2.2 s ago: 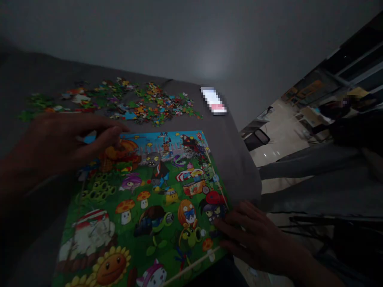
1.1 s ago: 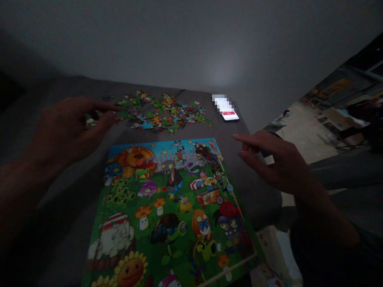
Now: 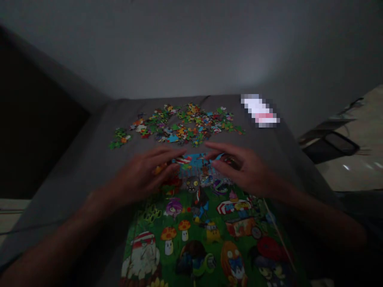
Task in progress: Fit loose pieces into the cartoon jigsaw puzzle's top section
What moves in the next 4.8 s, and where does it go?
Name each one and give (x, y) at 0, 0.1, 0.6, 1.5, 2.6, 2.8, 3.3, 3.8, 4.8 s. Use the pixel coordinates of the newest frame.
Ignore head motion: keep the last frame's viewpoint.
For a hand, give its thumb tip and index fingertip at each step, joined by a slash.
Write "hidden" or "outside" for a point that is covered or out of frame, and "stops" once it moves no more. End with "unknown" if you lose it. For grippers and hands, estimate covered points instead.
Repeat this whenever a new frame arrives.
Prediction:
red and white striped jigsaw piece: (183, 160) (194, 173) (179, 163) (173, 174) (147, 235) (146, 241) stops
bright green jigsaw piece: hidden hidden hidden hidden hidden hidden hidden (128, 138) (155, 152)
left hand: (176, 166)/(187, 152) (183, 175)/(203, 161) (181, 159)/(186, 159) (170, 173)/(176, 168) (142, 239)/(141, 230) (140, 236)/(142, 226) (138, 241)/(141, 229) (140, 150)/(134, 148) (159, 153)/(158, 153)
right hand: (213, 163)/(202, 146) (203, 174)/(192, 153) (204, 183)/(191, 172) (218, 169)/(207, 172) (217, 176)/(205, 178) (218, 176)/(207, 178) (219, 177)/(207, 178) (218, 175)/(206, 177) (212, 176)/(199, 162)

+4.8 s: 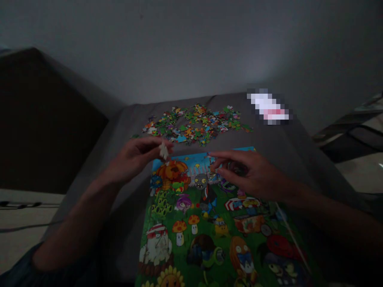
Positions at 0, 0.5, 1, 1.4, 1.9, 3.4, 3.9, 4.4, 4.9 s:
bright green jigsaw piece: (164, 150) (225, 256) (219, 219) (215, 191) (204, 187) (208, 258) (213, 259) (215, 259) (213, 253)
right hand: (218, 172)/(205, 159) (218, 235)/(213, 220) (226, 251)/(227, 258) (226, 204)/(222, 211) (215, 195)/(212, 203) (213, 278)/(200, 276) outside/(211, 275) (220, 286)/(207, 276) (219, 248)/(204, 241)

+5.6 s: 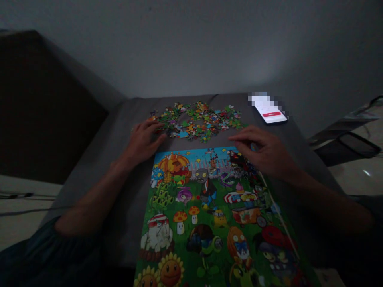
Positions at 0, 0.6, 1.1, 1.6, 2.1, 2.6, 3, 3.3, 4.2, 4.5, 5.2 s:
dark green jigsaw piece: hidden (172, 130) (181, 139) (193, 151) (213, 165) (219, 162) (221, 173) (216, 206) (208, 225) (208, 227) (204, 218)
left hand: (165, 134)/(165, 126) (171, 134)/(169, 133) unknown
right hand: (234, 144)/(226, 142) (233, 148)/(226, 147) (257, 202)/(246, 182) (237, 187)/(233, 171) (213, 169)/(204, 162) (221, 169)/(213, 161) (224, 178)/(212, 171) (221, 212)/(209, 206) (216, 241)/(214, 227) (214, 236)/(204, 226) (212, 229)/(199, 228)

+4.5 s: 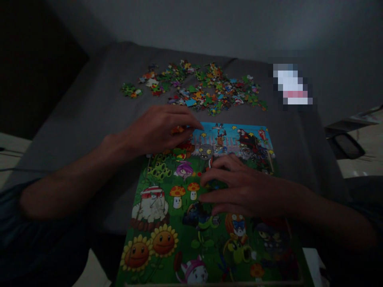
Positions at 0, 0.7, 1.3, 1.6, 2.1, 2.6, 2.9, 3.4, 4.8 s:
dark green jigsaw piece: (206, 205) (202, 196) (202, 197) (200, 203) (197, 207) (196, 207) (197, 208) (199, 206) (192, 209)
right hand: (212, 214)/(201, 203) (211, 207)/(196, 205) (210, 209)/(194, 207) (206, 216)/(195, 198) (204, 210)/(188, 201) (202, 211)/(186, 202) (208, 206)/(188, 205) (211, 214)/(198, 202) (199, 220)/(192, 211)

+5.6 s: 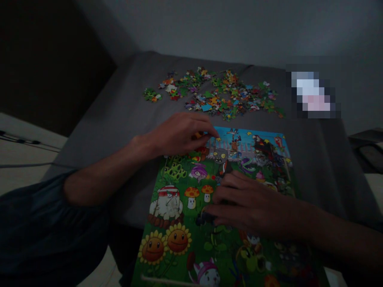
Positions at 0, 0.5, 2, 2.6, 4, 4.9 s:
sky blue jigsaw piece: (206, 108) (206, 108) (206, 108) (206, 108) (206, 108) (204, 94)
left hand: (209, 138)/(216, 140) (208, 137)/(216, 138) (191, 192)/(194, 190) (208, 127)/(197, 135) (189, 106)/(186, 97) (191, 103)/(194, 102)
right hand: (213, 219)/(207, 212) (214, 219)/(208, 212) (211, 222)/(207, 217) (226, 196)/(214, 194) (255, 121)/(244, 121) (251, 126)/(241, 127)

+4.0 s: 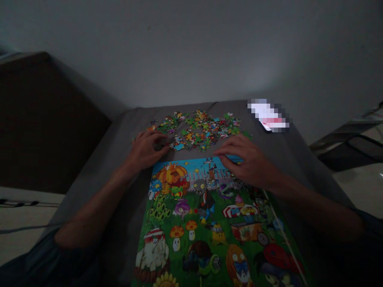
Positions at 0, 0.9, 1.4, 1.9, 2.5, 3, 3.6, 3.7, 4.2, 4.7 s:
sky blue jigsaw piece: (179, 147) (178, 138) (171, 141) (197, 166) (190, 165) (185, 167) (186, 166) stops
green and pink jigsaw piece: hidden hidden hidden hidden (172, 140) (174, 144) (176, 146) (176, 147) (179, 152) (196, 177)
left hand: (171, 146)/(169, 139) (171, 144)/(176, 142) (165, 142)/(170, 141) (190, 171)/(195, 172) (165, 145)/(170, 143) (166, 147)/(171, 145) (167, 150)/(173, 148) (167, 150)/(173, 148) (170, 154)/(176, 153) (181, 180)/(191, 181)
right hand: (219, 155)/(211, 156) (217, 159)/(211, 161) (219, 158)/(211, 160) (210, 177)/(199, 180) (201, 163)/(195, 163) (193, 174)/(189, 174) (194, 175)/(189, 175) (193, 176)/(188, 176) (207, 173)/(195, 171) (199, 176)/(193, 174)

